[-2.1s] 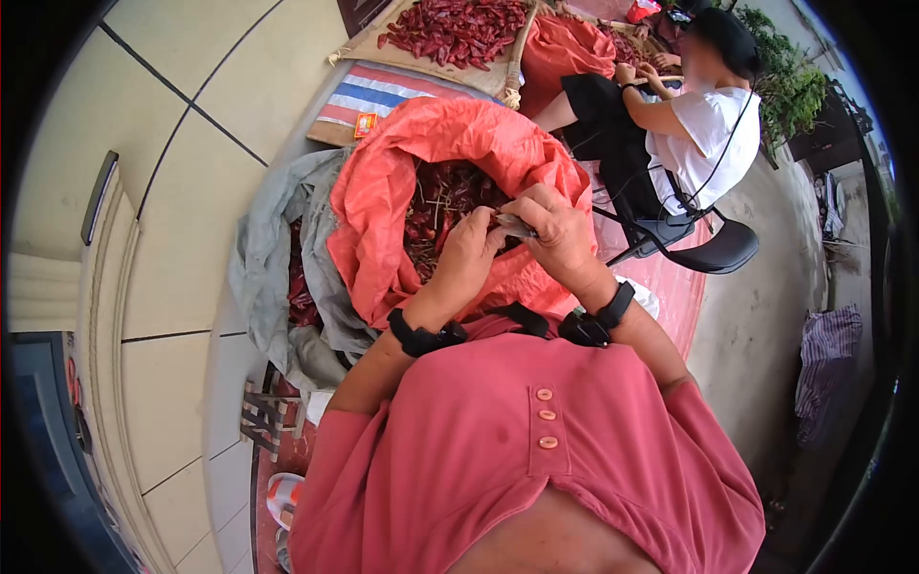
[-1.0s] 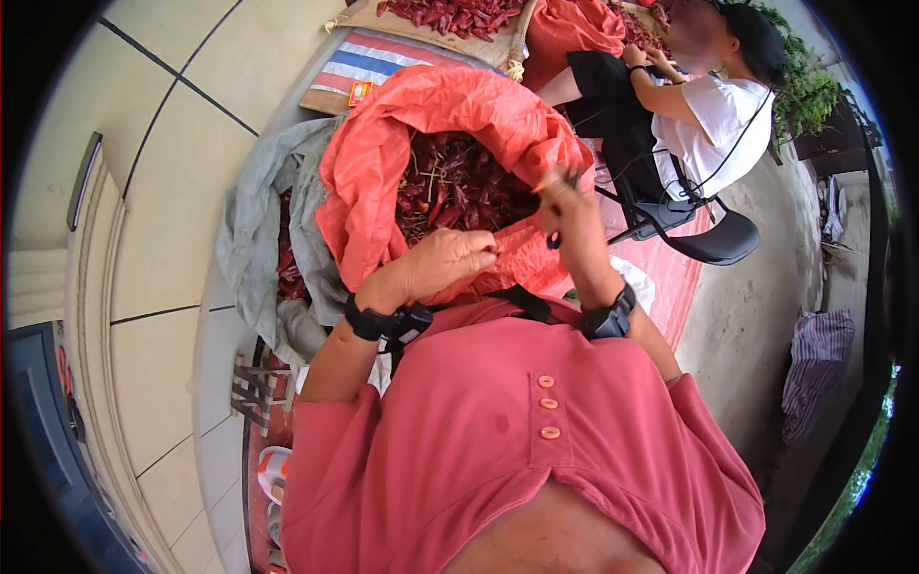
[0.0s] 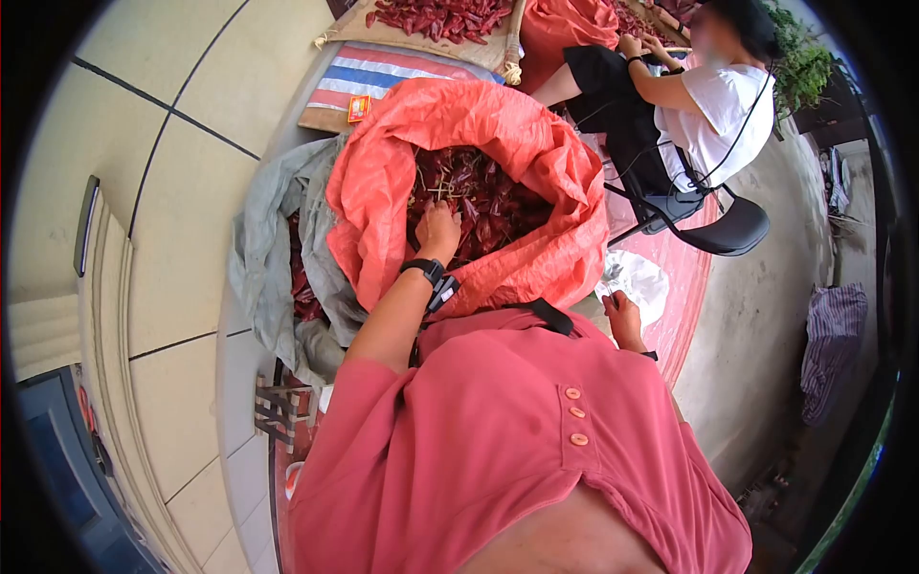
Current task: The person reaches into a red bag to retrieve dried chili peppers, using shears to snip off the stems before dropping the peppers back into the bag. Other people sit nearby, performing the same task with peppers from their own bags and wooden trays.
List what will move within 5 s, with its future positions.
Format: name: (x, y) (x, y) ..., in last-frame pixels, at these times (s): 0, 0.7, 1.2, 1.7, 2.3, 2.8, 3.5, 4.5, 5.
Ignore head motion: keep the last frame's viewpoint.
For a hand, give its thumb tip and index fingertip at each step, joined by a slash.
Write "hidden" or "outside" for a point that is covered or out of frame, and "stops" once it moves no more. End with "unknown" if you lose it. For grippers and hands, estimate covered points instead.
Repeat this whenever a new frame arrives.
small metal shears: (597, 250) (545, 195) (500, 227) (542, 210) (518, 243) (540, 211) (607, 282) (585, 254) (564, 256)
dried red chili pepper: hidden (495, 211) (490, 234) (512, 227) (520, 241) (526, 252) (516, 252) (533, 242) (521, 249)
left hand: (455, 216)/(445, 208) (500, 223)/(486, 217) (498, 225)/(503, 230) (516, 237)/(507, 244) (504, 236)/(511, 258) (528, 270)/(532, 269) (511, 264)/(531, 238) (537, 252)/(538, 239) (530, 256)/(534, 242)
right hand: (605, 299)/(610, 305) (518, 208)/(512, 196) (496, 221)/(497, 211) (518, 200)/(523, 212) (505, 230)/(508, 223) (518, 200)/(519, 222) (600, 281)/(607, 285) (576, 274)/(584, 254) (550, 275)/(557, 254)

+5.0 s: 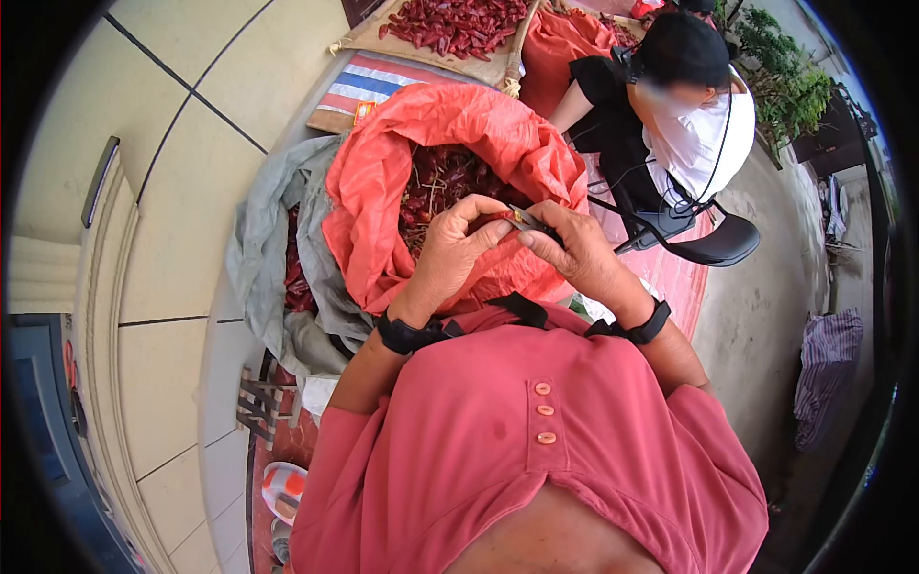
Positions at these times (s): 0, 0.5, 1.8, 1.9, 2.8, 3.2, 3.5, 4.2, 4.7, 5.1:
small metal shears: (536, 225) (533, 232) (566, 239) (563, 241) (560, 258) (541, 239) (551, 238) (562, 244) (584, 261) (571, 255)
dried red chili pepper: (495, 218) (498, 226) (300, 236) hidden hidden hidden hidden hidden hidden hidden
dried red chili pepper: hidden hidden hidden hidden (442, 219) (434, 196) (416, 205) (256, 238) hidden hidden
left hand: (504, 225)/(508, 213) (504, 233)/(507, 220) (307, 241)/(300, 235) (278, 249)/(273, 244) (449, 216)/(443, 216) (422, 197)/(431, 195) (402, 205)/(416, 199) (330, 203)/(324, 193) (460, 202)/(459, 183) (442, 188)/(438, 174)
right hand: (521, 240)/(530, 226) (522, 244)/(532, 233) (555, 246)/(566, 245) (553, 247)/(564, 249) (552, 261)/(557, 265) (519, 247)/(527, 234) (529, 245)/(532, 238) (544, 249)/(546, 243) (566, 265)/(568, 261) (553, 259)/(556, 255)

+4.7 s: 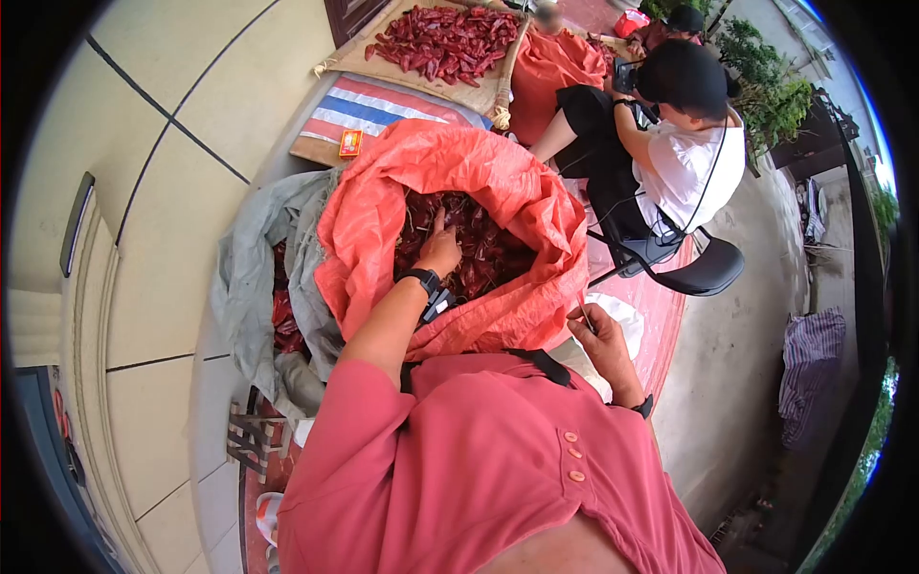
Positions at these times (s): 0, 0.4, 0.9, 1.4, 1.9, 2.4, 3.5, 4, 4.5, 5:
small metal shears: (587, 320) (574, 314) (592, 321) (567, 267) (524, 273) (569, 279) (559, 275) (590, 319) (594, 333) (586, 279)
dried red chili pepper: hidden hidden hidden (480, 231) (493, 276) (526, 291) (494, 307) hidden hidden hidden
left hand: (456, 247)/(454, 227) (438, 235)/(434, 220) (452, 236)/(447, 215) (489, 238)/(486, 224) (501, 287)/(499, 287) (534, 306)/(530, 301) (497, 317)/(509, 317) (278, 304)/(266, 290) (447, 275)/(452, 270) (490, 282)/(497, 257)
right hand: (571, 324)/(572, 320) (558, 318)/(559, 313) (576, 327)/(578, 324) (541, 277)/(539, 266) (496, 270)/(499, 269) (550, 270)/(537, 280) (541, 263)/(525, 268) (583, 322)/(589, 324) (588, 337)/(589, 340) (561, 292)/(559, 278)

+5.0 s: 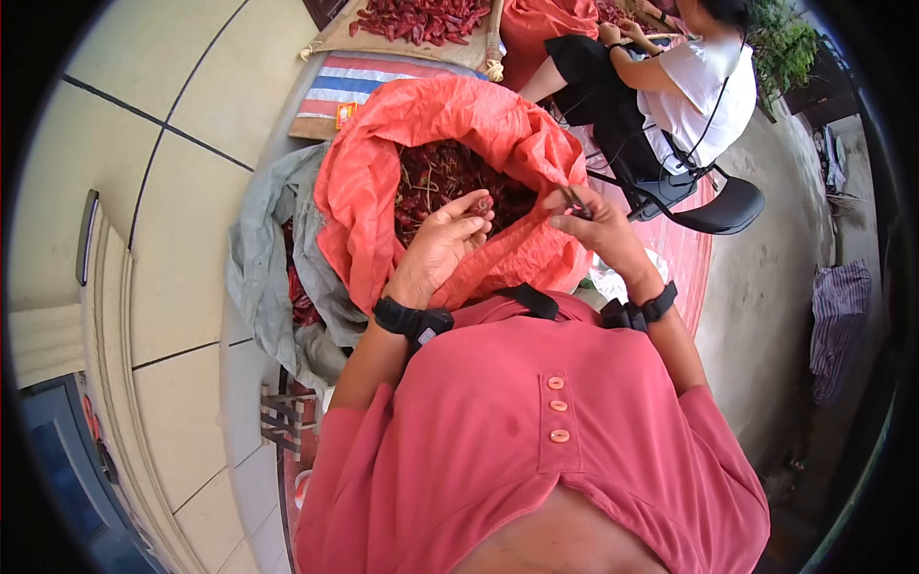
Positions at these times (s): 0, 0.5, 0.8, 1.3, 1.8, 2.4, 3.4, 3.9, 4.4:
small metal shears: (577, 204) (508, 209) (519, 202) (523, 199) (588, 205) (602, 223) (542, 209) (536, 217) (538, 206)
dried red chili pepper: (480, 207) (480, 225) (489, 217) (500, 231) (482, 225) (497, 205) (508, 207) stops
left hand: (478, 218)/(485, 194) (481, 218)/(496, 211) (514, 223)/(514, 203) (507, 245)/(503, 241) (484, 234)/(495, 214) (490, 209)/(497, 205) (507, 210)/(508, 206) (496, 208)/(499, 206) (509, 208)/(514, 203)
right hand: (552, 220)/(549, 206) (494, 220)/(489, 206) (506, 213)/(504, 205) (506, 204)/(506, 208) (569, 211)/(571, 216) (604, 230)/(600, 229) (538, 223)/(550, 202) (537, 216)/(534, 241) (529, 221)/(531, 215)

